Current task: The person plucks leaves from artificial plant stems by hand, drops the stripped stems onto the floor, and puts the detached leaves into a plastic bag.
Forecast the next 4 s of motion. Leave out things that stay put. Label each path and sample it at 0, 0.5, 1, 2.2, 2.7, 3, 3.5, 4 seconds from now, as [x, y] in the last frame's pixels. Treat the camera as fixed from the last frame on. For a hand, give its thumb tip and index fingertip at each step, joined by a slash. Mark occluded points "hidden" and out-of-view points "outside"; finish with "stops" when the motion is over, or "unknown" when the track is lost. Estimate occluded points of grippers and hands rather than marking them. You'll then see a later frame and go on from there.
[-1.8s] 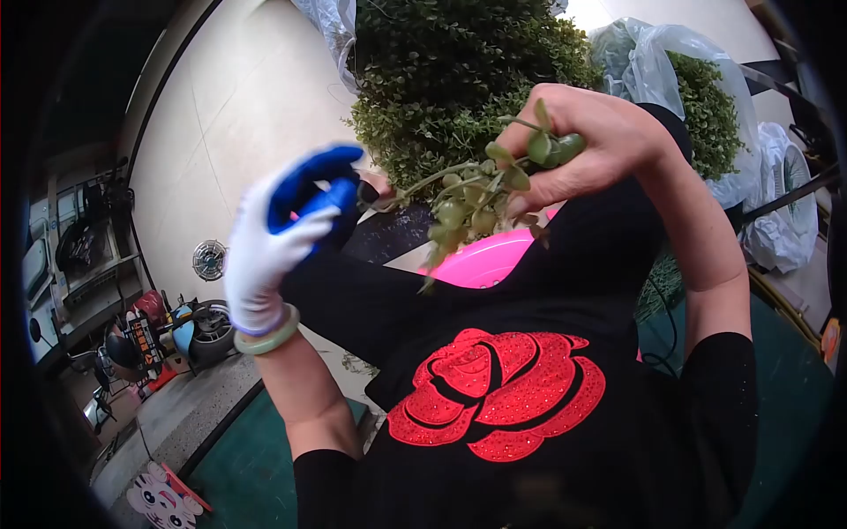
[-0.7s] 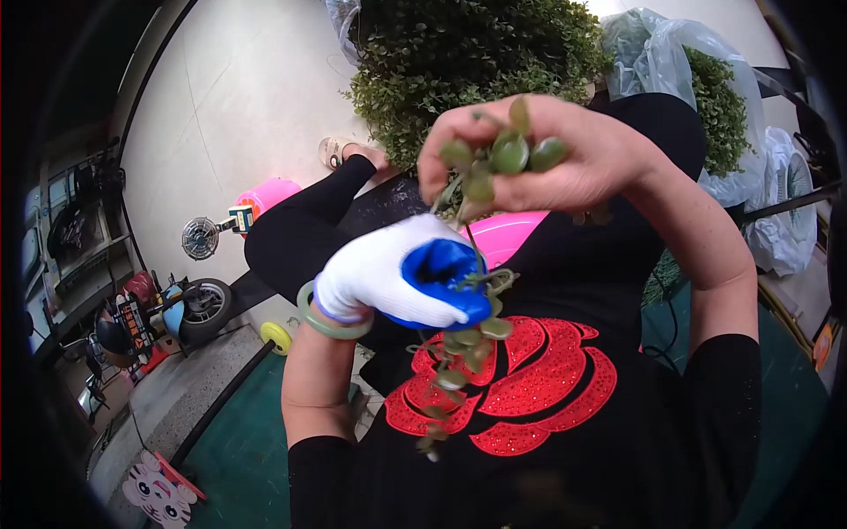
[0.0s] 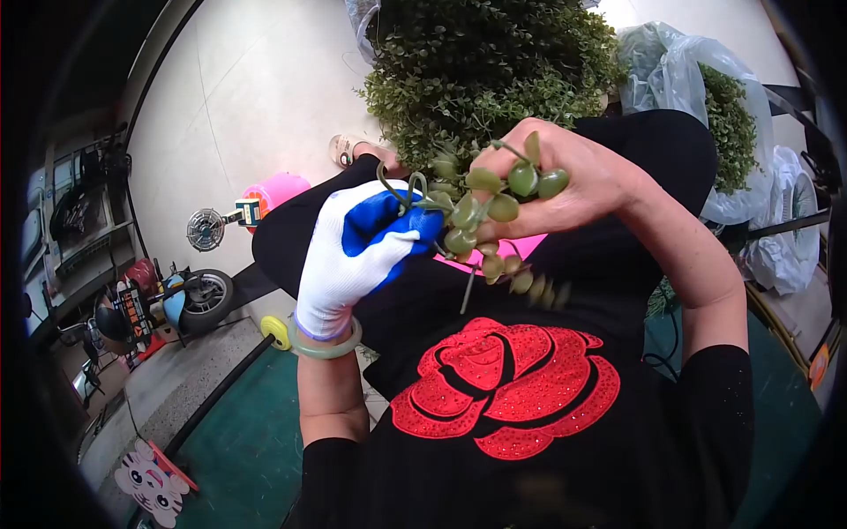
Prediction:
bunch of green plastic leaves: [529, 179] [511, 181] [579, 103] [730, 232] hidden hidden hidden hidden
left hand: [422, 234]/[427, 210] [429, 239]/[405, 233] [426, 222]/[420, 233] [159, 61]/[161, 75] [168, 217]/[167, 212] [319, 331]/[315, 340] [261, 355]/[275, 366] [408, 120]/[413, 67]
right hand: [485, 229]/[494, 207] [487, 213]/[478, 190] [547, 134]/[531, 119] [724, 225]/[740, 205] [731, 122]/[748, 89] [692, 33]/[685, 10] [512, 122]/[502, 106] [608, 93]/[570, 89]

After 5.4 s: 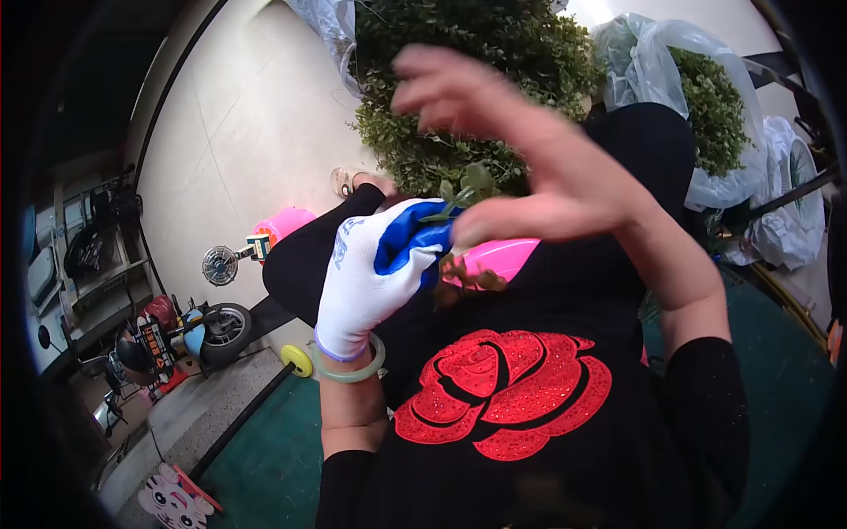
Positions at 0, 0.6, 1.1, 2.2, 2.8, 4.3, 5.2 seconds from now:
artificial plant stem: [463, 218] [488, 307] [468, 258] [425, 290] [364, 221] [336, 254] [387, 189]
bunch of green plastic leaves: hidden hidden hidden hidden [444, 210] [656, 119] [532, 73]
left hand: [424, 241]/[427, 203] [458, 336]/[469, 309] [441, 303]/[447, 266] [390, 285]/[404, 267] [291, 213]/[310, 194] [274, 237]/[288, 220] [295, 184]/[297, 141]
right hand: [475, 204]/[443, 98] [538, 312]/[554, 291] [501, 254]/[466, 223] [516, 264]/[515, 250] [423, 217]/[432, 218] [628, 125]/[620, 147] [494, 111]/[484, 76]

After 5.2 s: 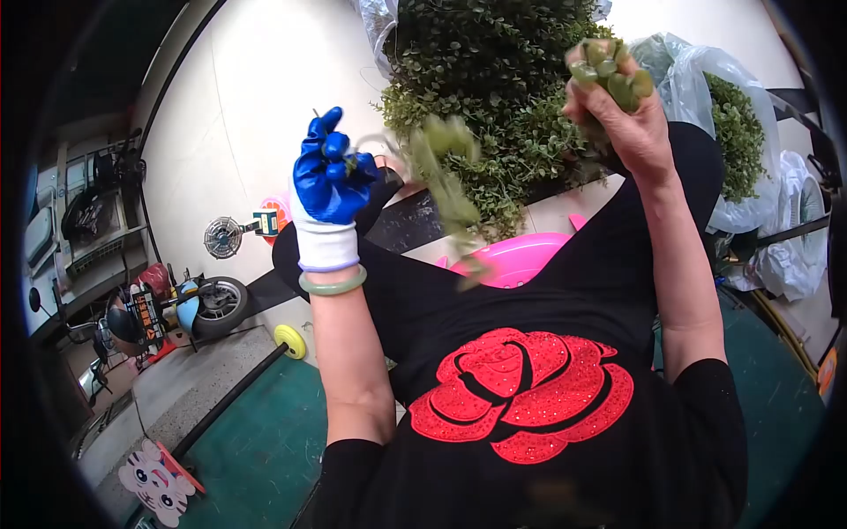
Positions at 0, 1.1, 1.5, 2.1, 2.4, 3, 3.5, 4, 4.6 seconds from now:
artificial plant stem: [430, 172] [479, 220] [472, 259] [472, 187] hidden hidden hidden hidden hidden
bunch of green plastic leaves: [609, 79] [542, 184] [539, 240] [509, 206] [597, 292] [763, 113] hidden hidden hidden
left hand: [330, 154]/[336, 109] [458, 204]/[468, 217] [467, 267]/[461, 281] [449, 211]/[461, 230] [483, 345]/[476, 318] [242, 187]/[259, 188] [342, 337]/[327, 337] [320, 367]/[326, 362] [274, 222]/[323, 226]
right hand: [567, 109]/[560, 73] [527, 228]/[488, 196] [548, 242]/[532, 228] [491, 261]/[470, 223] [607, 282]/[607, 259] [754, 126]/[767, 105] [658, 56]/[639, 27] [489, 152]/[488, 139] [497, 82]/[523, 102]

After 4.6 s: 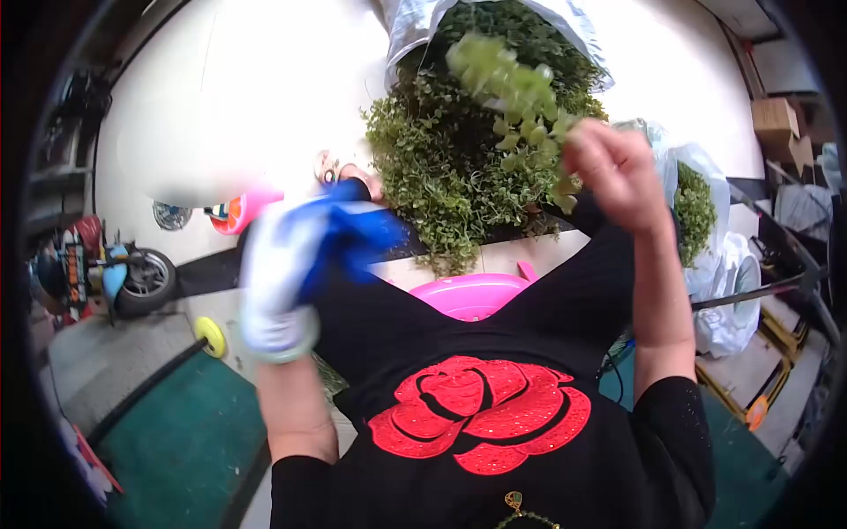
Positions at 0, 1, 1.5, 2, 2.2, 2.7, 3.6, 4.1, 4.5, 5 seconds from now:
artificial plant stem: [523, 106] [550, 231] [468, 329] [496, 224] [488, 219] [479, 234] [487, 238] [493, 280] [495, 273] [433, 269]
bunch of green plastic leaves: hidden hidden hidden hidden [521, 237] [518, 233] [570, 237] [547, 255] [555, 264] [670, 194]
left hand: [308, 198]/[354, 218] [522, 251]/[523, 237] [453, 329]/[447, 326] [485, 184]/[493, 192] [469, 172]/[481, 180] [431, 125]/[474, 122] [436, 279]/[449, 240] [475, 329]/[476, 265] [455, 307]/[453, 264] [429, 296]/[415, 281]
right hand: [565, 141]/[572, 162] [589, 285]/[614, 146] [641, 215]/[636, 213] [510, 259]/[505, 269] [521, 254]/[519, 276] [499, 266]/[488, 210] [538, 247]/[536, 236] [528, 256]/[528, 230] [546, 256]/[548, 232] [649, 181]/[651, 154]

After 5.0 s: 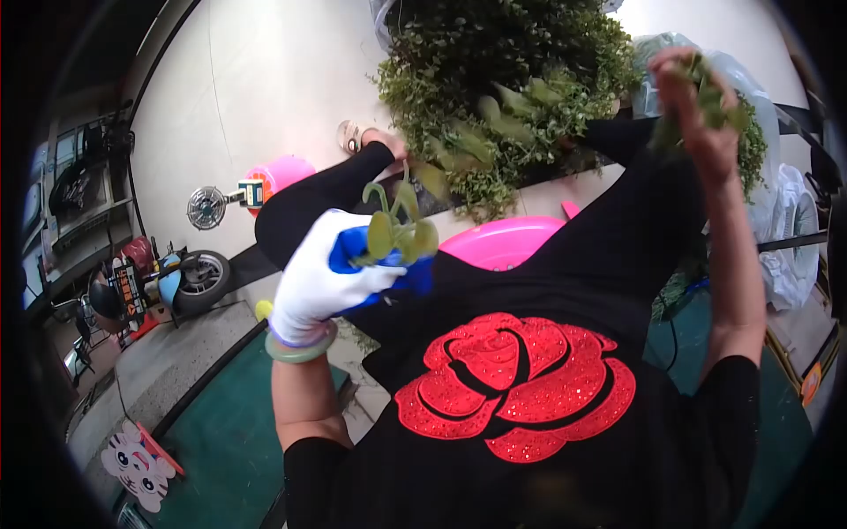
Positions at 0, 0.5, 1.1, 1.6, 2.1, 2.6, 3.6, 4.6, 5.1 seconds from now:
artificial plant stem: [400, 225] [443, 195] [527, 222] hidden hidden hidden hidden hidden hidden
bunch of green plastic leaves: [695, 99] [514, 199] [608, 177] [804, 152] hidden hidden hidden hidden hidden
artificial plant stem: hidden hidden hidden hidden hidden hidden [598, 131] [577, 146] [455, 127]
left hand: [393, 255]/[385, 240] [435, 227]/[429, 199] [514, 269]/[506, 243] [286, 196]/[286, 169] [256, 274]/[262, 277] [295, 341]/[310, 345] [407, 107]/[445, 130] [543, 191]/[559, 167] [439, 176]/[446, 144]
right hand: [665, 85]/[657, 49] [493, 205]/[487, 179] [562, 220]/[568, 206] [787, 144]/[795, 138] [701, 60]/[696, 37] [549, 117]/[532, 94] [723, 35]/outside [670, 73]/[684, 3] [746, 126]/[745, 88]

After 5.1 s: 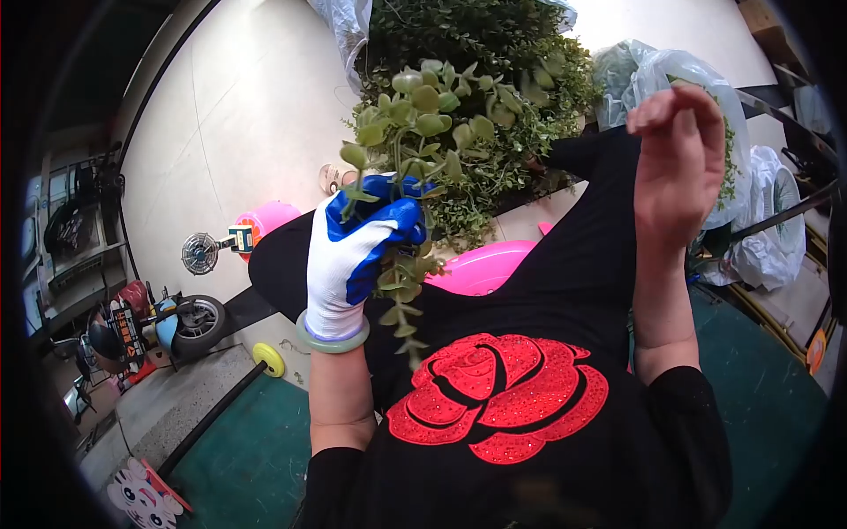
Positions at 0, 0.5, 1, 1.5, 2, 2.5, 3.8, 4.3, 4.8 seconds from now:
artificial plant stem: [410, 172] [430, 217] [392, 251] [418, 165] [371, 176] [402, 182] [425, 232] [387, 301] [363, 314]
bunch of green plastic leaves: hidden hidden hidden hidden [489, 137] [439, 201] [507, 190] [562, 118] [552, 159]
left hand: [399, 216]/[404, 187] [435, 233]/[445, 231] [360, 263]/[377, 245] [407, 167]/[418, 153] [348, 161]/[366, 142] [344, 133]/[361, 124] [405, 272]/[400, 249] [323, 242]/[339, 231] [324, 289]/[333, 244]
right hand: [674, 121]/[668, 84] [499, 218]/[486, 191] [590, 145]/[577, 133] [438, 214]/[440, 206] [461, 170]/[469, 179] [425, 215]/[428, 213] [496, 223]/[491, 204] [581, 130]/[566, 95] [566, 173]/[547, 154]

